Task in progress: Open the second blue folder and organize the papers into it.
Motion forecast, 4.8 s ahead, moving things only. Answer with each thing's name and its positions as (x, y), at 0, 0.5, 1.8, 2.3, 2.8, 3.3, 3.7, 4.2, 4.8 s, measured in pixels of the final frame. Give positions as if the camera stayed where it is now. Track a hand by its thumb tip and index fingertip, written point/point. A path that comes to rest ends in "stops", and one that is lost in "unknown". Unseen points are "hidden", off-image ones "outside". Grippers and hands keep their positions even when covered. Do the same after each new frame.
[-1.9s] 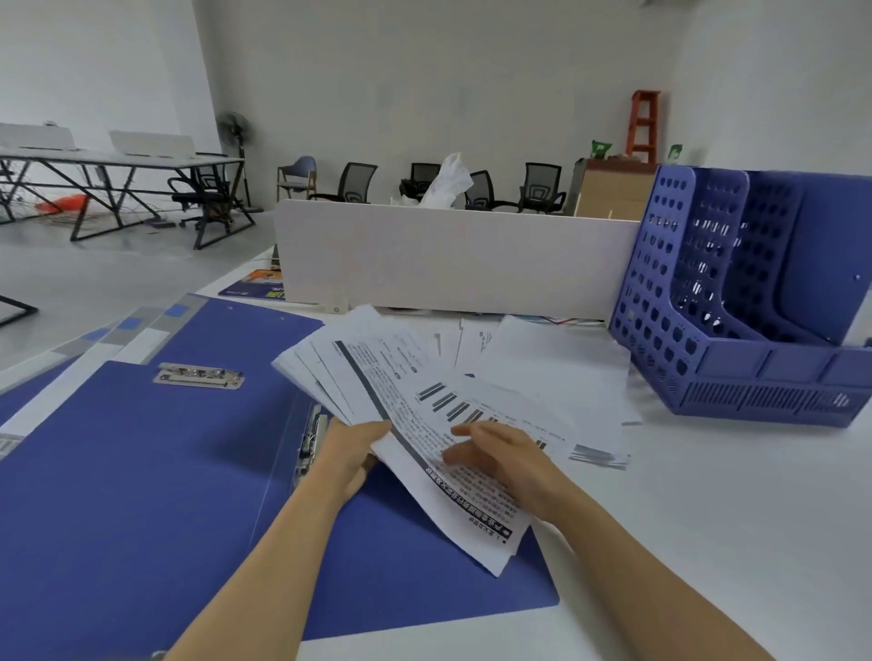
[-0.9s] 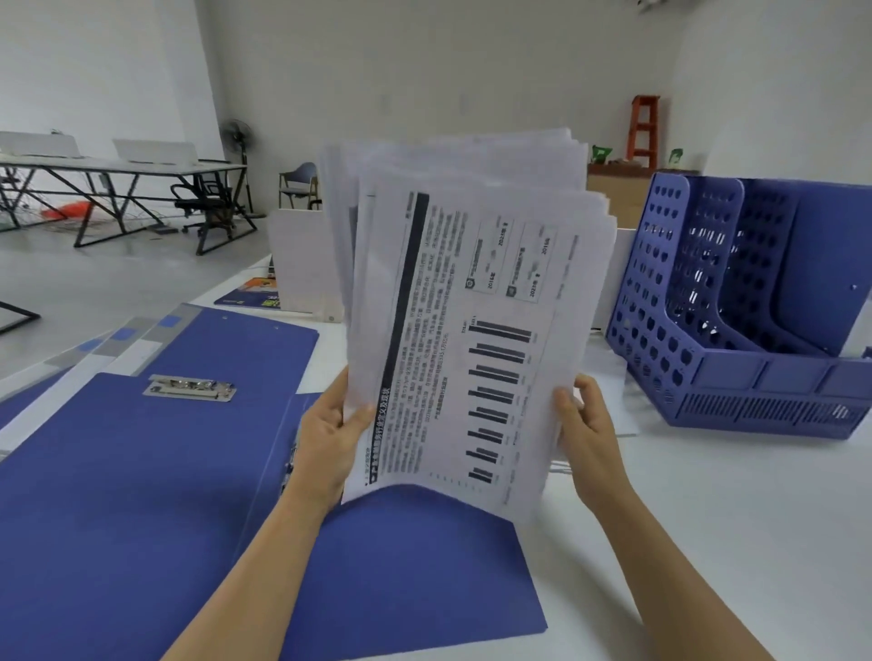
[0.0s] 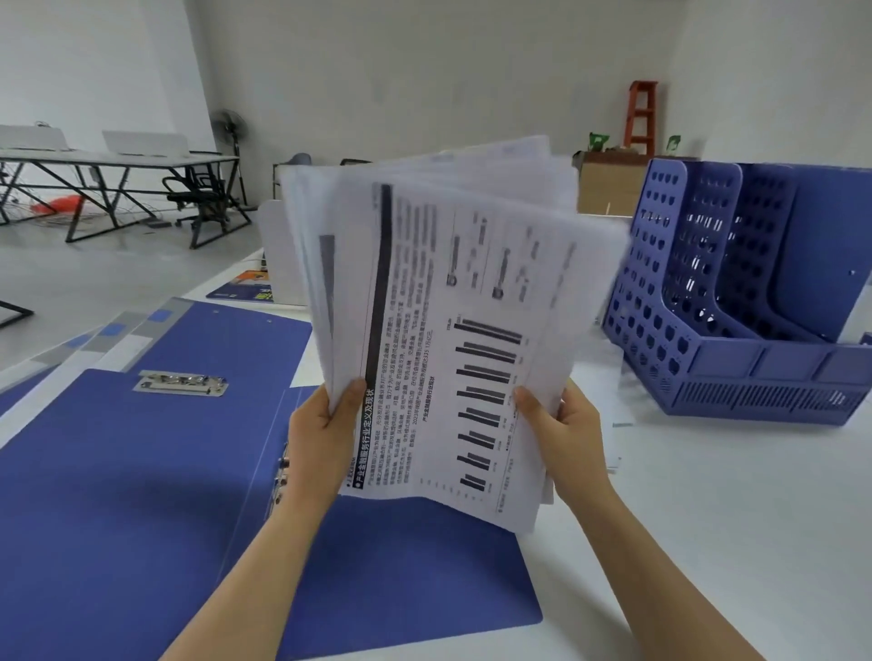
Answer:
stack of printed papers with bar chart: (450, 341) (441, 333) (423, 336) (445, 415) (421, 425) (422, 433) (407, 459) (404, 464) (393, 471)
blue lever folder: (245, 511) (245, 511) (245, 511) (222, 538) (246, 523) (242, 531) stops
left hand: (358, 375)/(371, 393) (386, 379)/(345, 337) (352, 352)/(367, 358) (248, 445)/(249, 412) (267, 441)/(265, 412) (268, 441)/(267, 413) stops
right hand: (515, 387)/(520, 377) (521, 376)/(554, 351) (508, 391)/(502, 375) (528, 446)/(508, 442) (495, 456)/(486, 447) (492, 457)/(484, 450) (478, 475)/(468, 471) (475, 472)/(466, 472) (430, 494)/(439, 477)

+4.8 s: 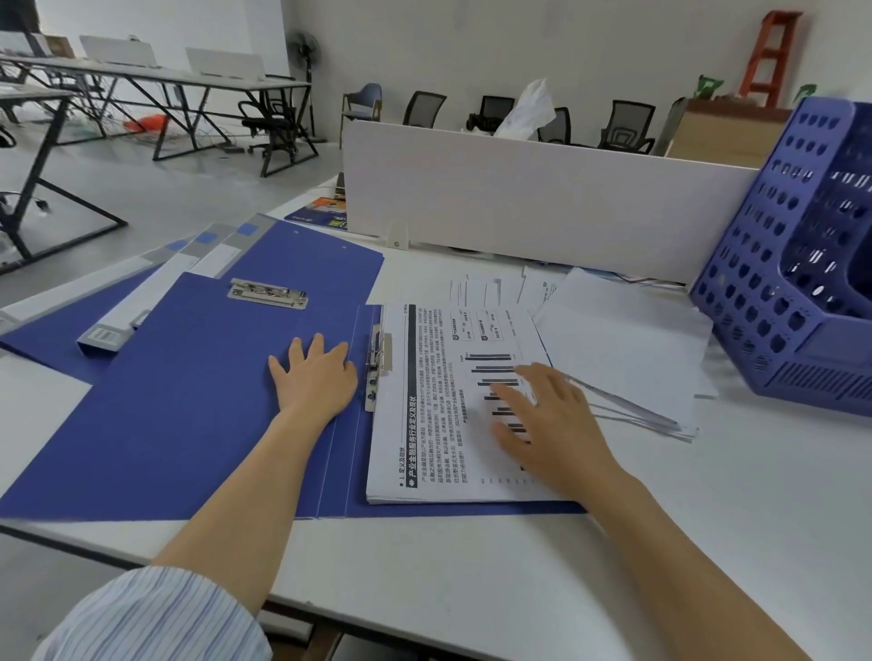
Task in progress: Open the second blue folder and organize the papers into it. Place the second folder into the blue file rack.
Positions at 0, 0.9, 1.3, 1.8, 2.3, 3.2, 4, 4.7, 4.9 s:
stack of printed papers with bar chart: (461, 402) (462, 400) (462, 400) (462, 400) (462, 400) (478, 389) (551, 337) (531, 372) hidden
blue lever folder: (341, 420) (341, 420) (341, 420) (341, 420) (341, 420) (358, 397) (441, 328) (517, 315) (539, 369)
left hand: (345, 359)/(342, 338) (386, 376)/(373, 326) (370, 426)/(371, 374) (374, 421)/(367, 371) (372, 425)/(371, 385) (359, 422)/(358, 395) (337, 328)/(365, 347) (436, 371)/(424, 321) (447, 412)/(472, 374)
right hand: (497, 428)/(504, 415) (492, 443)/(469, 408) (486, 439)/(469, 411) (480, 439)/(472, 410) (483, 439)/(473, 407) (546, 400)/(531, 394) (605, 380)/(605, 355) (645, 345)/(564, 348) (636, 345)/(563, 358)

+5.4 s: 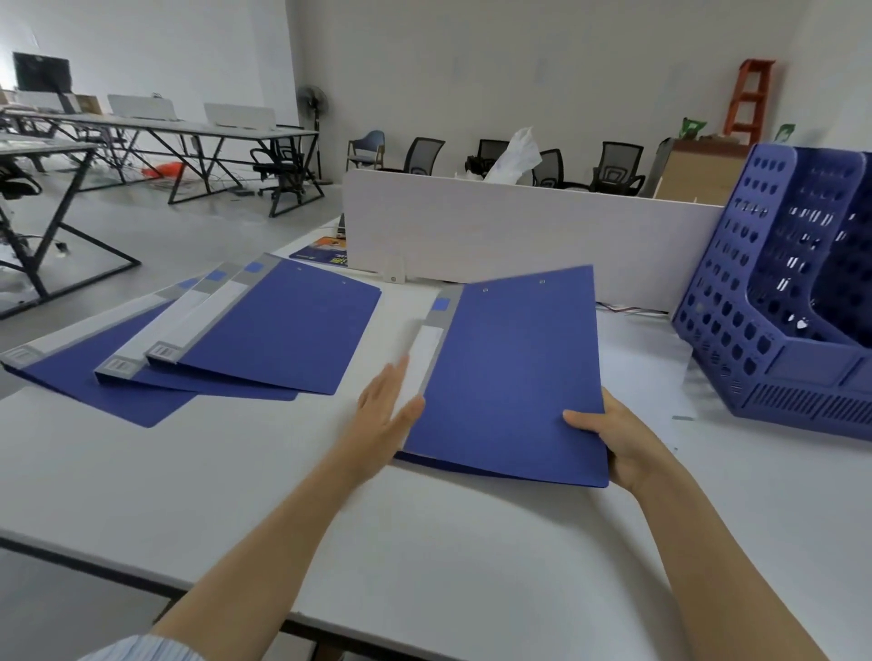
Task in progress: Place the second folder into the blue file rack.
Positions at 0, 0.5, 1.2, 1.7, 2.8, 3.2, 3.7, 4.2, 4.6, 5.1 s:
blue lever folder: (504, 379) (476, 320) (450, 245) (443, 226) outside outside outside outside outside outside
left hand: (428, 389)/(407, 349) (399, 445)/(417, 409) (388, 390)/(372, 349) (361, 340)/(399, 329) (603, 422)/(586, 387) (601, 422)/(583, 387) (617, 421)/(585, 387) stops
right hand: (556, 412)/(553, 377) (556, 387)/(563, 354) (357, 353)/(385, 313) (462, 315)/(494, 297) outside outside outside outside outside outside

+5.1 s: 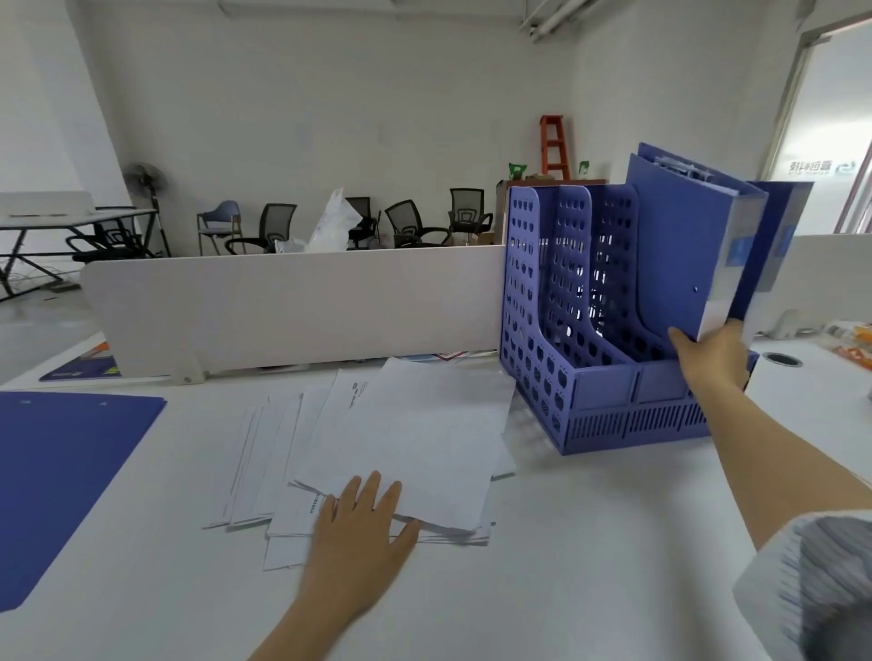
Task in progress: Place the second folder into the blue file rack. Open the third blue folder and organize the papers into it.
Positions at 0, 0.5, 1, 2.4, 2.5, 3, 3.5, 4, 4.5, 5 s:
blue lever folder: (692, 252) (694, 267) (701, 268) hidden hidden hidden hidden hidden hidden hidden
blue lever folder: (48, 477) (48, 477) (48, 477) (48, 477) (48, 477) (128, 510) (218, 509) (282, 553) (266, 552) (248, 541)
left hand: (411, 526)/(398, 466) (415, 521)/(399, 467) (384, 502)/(372, 459) outside outside outside outside outside outside/(70, 651) outside
right hand: (674, 328)/(720, 330) (684, 342)/(725, 331) (527, 411)/(548, 372) (64, 644)/(107, 586) (61, 648)/(104, 590) (73, 644)/(106, 587) (203, 553)/(196, 525) (294, 564)/(289, 577) (308, 539)/(307, 564) (308, 535)/(300, 535)

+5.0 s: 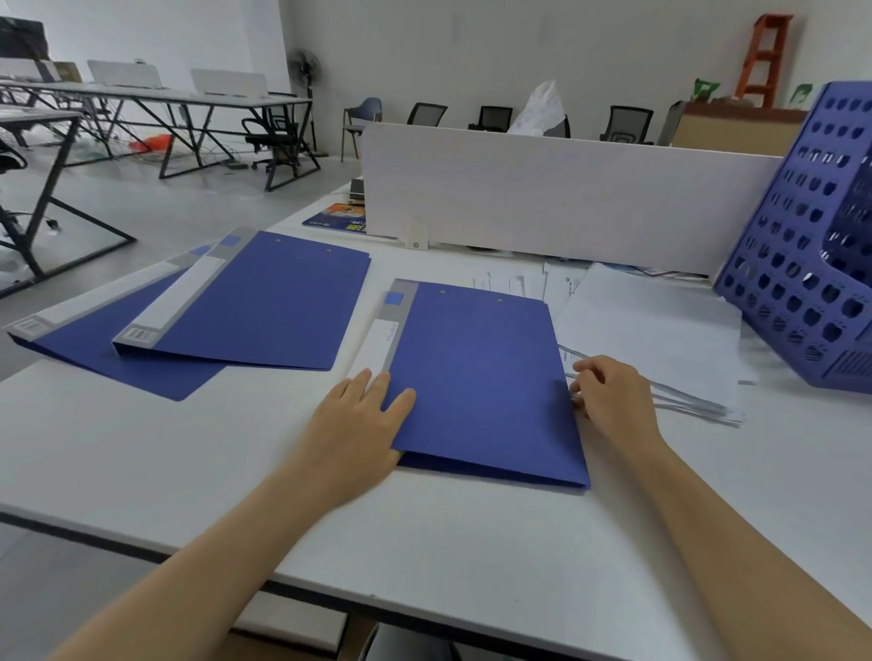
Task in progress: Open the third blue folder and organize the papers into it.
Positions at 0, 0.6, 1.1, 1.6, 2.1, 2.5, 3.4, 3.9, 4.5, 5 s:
blue lever folder: (466, 382) (381, 348) (357, 378) (377, 414) (364, 394) stops
stack of blank white papers: (654, 334) (654, 334) (654, 334) (654, 334) (654, 334) (654, 334) (654, 334) (654, 334) (654, 334) (687, 330)
left hand: (380, 468)/(387, 416) (337, 349)/(319, 322) (293, 385)/(285, 340) (341, 371)/(325, 399) (378, 358)/(379, 337) (381, 358)/(382, 339) (381, 359)/(382, 340) (377, 357)/(383, 337) (323, 359)/(331, 343) (550, 359)/(539, 347)
right hand: (590, 372)/(571, 373) (465, 442)/(456, 385) (448, 449)/(449, 397) (480, 398)/(483, 383) (438, 416)/(446, 423) (403, 419)/(405, 421) (448, 342)/(421, 319) (492, 350)/(485, 307) (620, 371)/(636, 363) (590, 377)/(623, 358)

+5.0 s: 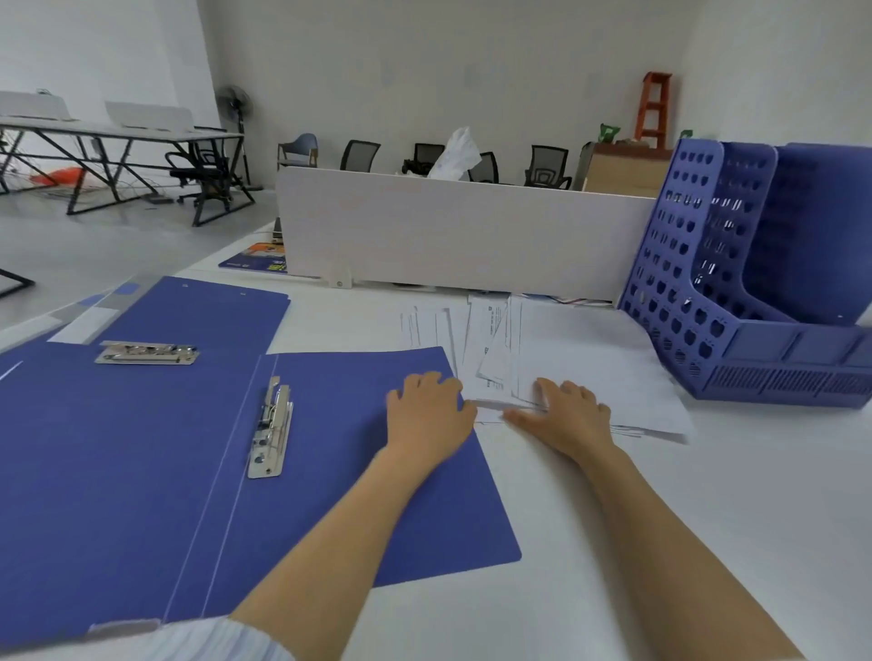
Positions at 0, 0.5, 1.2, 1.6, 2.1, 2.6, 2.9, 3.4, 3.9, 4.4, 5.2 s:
stack of blank white papers: (586, 357) (552, 356) (574, 292) (439, 401) (449, 410) (443, 394) (462, 231) (489, 298) (487, 301) (466, 341) (397, 387)
left hand: (461, 396)/(453, 384) (445, 403)/(451, 402) (428, 369)/(438, 371) (373, 370)/(380, 376) (413, 384)/(402, 368) (391, 409)/(394, 354) (390, 329)/(383, 322) (409, 334)/(402, 305) (421, 369)/(418, 335) (385, 370)/(384, 369) (216, 422)/(215, 404)
right hand: (502, 410)/(534, 387) (530, 379)/(556, 376) (614, 350)/(610, 347) (432, 480)/(412, 440) (508, 411)/(518, 380) (508, 411)/(523, 365) (524, 370)/(525, 342) (522, 369)/(542, 338) (553, 360)/(545, 343) (537, 386)/(528, 389) (455, 421)/(456, 419)

